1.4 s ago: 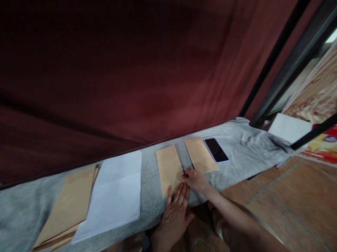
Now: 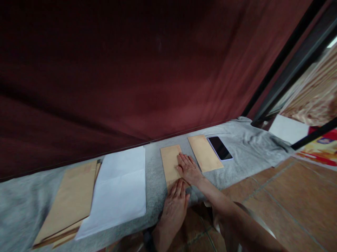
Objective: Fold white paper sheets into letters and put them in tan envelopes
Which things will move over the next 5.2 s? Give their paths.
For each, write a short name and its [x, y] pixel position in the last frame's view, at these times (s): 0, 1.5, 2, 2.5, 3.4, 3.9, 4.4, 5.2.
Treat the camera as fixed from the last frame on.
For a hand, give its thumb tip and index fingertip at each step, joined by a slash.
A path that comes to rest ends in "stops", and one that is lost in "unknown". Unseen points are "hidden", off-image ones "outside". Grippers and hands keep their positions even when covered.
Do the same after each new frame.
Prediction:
tan envelope: [173, 168] [173, 168] [173, 168] [175, 166] [171, 159] [176, 166] stops
left hand: [187, 195]/[186, 184] [184, 157]/[180, 148] [188, 180]/[187, 166] [192, 184]/[187, 173] [166, 167]/[168, 166] [177, 180]/[170, 175] [176, 184]/[172, 178] [179, 173]/[174, 162]
right hand: [178, 167]/[178, 156] [178, 207]/[176, 185] [192, 178]/[191, 186] [190, 170]/[191, 176] [183, 168]/[181, 170] [190, 172]/[187, 167] [180, 187]/[178, 174] [184, 183]/[183, 171]

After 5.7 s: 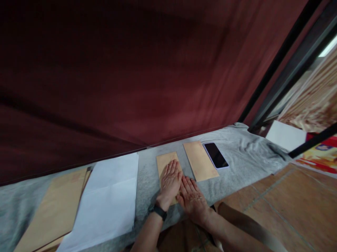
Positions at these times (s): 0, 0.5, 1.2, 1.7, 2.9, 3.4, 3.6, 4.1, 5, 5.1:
left hand: [179, 173]/[178, 163] [176, 171]/[174, 160] [165, 189]/[161, 178] [168, 193]/[164, 185] [172, 195]/[169, 188] [172, 197]/[171, 187] [173, 197]/[171, 189] [170, 184]/[168, 183] [172, 175]/[171, 164] [174, 177]/[173, 166]
right hand: [178, 194]/[178, 181] [180, 196]/[178, 181] [182, 194]/[179, 180] [183, 194]/[179, 180] [176, 202]/[171, 186] [185, 195]/[180, 179] [187, 193]/[180, 179] [183, 199]/[172, 184] [176, 207]/[170, 192] [179, 205]/[170, 192]

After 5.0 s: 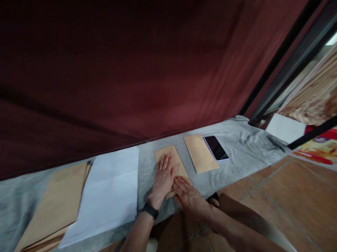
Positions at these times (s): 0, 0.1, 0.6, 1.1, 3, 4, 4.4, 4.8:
tan envelope: [172, 169] [172, 169] [172, 169] [172, 169] [169, 167] [177, 158] [168, 162] [167, 165]
left hand: [173, 168]/[172, 157] [175, 169]/[174, 158] [178, 178]/[180, 169] [180, 188]/[182, 174] [170, 184]/[166, 169] [168, 170]/[166, 166] [171, 174]/[167, 164] [165, 179]/[171, 163]
right hand: [177, 197]/[171, 184] [180, 195]/[171, 184] [192, 186]/[183, 171] [185, 181]/[179, 170] [177, 197]/[172, 181] [197, 165]/[194, 163] [185, 175]/[185, 173] [184, 179]/[188, 180]

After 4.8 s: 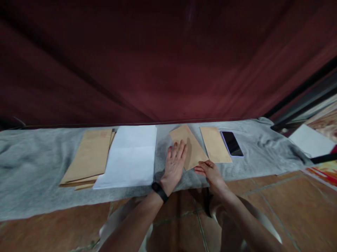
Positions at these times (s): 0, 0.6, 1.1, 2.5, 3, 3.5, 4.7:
tan envelope: [188, 146] [194, 142] [212, 139] [214, 144] stops
left hand: [179, 159]/[187, 146] [185, 162]/[196, 150] [185, 158]/[190, 147] [195, 163]/[198, 154] [206, 165]/[211, 157] [206, 166]/[210, 157] [152, 157]/[141, 147]
right hand: [197, 163]/[201, 165] [202, 161]/[207, 163] [217, 155]/[221, 159] [222, 159]/[223, 160] [222, 161]/[220, 162] [221, 162]/[219, 163] [154, 151]/[153, 149]

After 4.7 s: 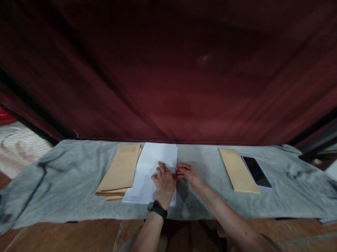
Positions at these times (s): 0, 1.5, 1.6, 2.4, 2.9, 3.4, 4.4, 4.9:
white paper sheet: [155, 172] [170, 161] [180, 160] [203, 177] stops
left hand: [175, 175]/[165, 164] [171, 162]/[161, 153] [169, 161]/[159, 153] [192, 176]/[190, 167] [194, 175]/[191, 166] [198, 176]/[197, 167] [205, 183]/[204, 171] [211, 196]/[213, 181]
right hand: [178, 169]/[177, 167] [183, 157]/[183, 159] [195, 157]/[195, 160] [219, 174]/[218, 176] [219, 174]/[216, 168] [220, 173]/[216, 167] [201, 164]/[199, 156] [199, 156]/[199, 149]

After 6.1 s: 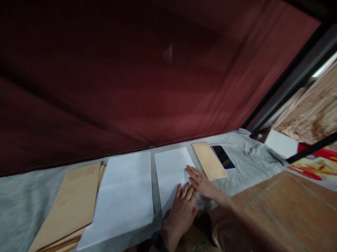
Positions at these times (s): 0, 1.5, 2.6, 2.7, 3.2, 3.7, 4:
white paper sheet: [177, 180] [177, 180] [180, 177] [181, 177] [180, 182] [179, 173] [178, 172]
left hand: [197, 207]/[199, 190] [186, 196]/[186, 181] [167, 212]/[177, 192] [163, 208]/[173, 192] [168, 210]/[170, 199] [165, 189]/[166, 189] [164, 184]/[165, 183]
right hand: [191, 179]/[185, 170] [199, 204]/[187, 186] [204, 193]/[194, 188] [204, 193]/[195, 188] [203, 193]/[196, 192] [197, 177]/[194, 177] [198, 172]/[195, 175]

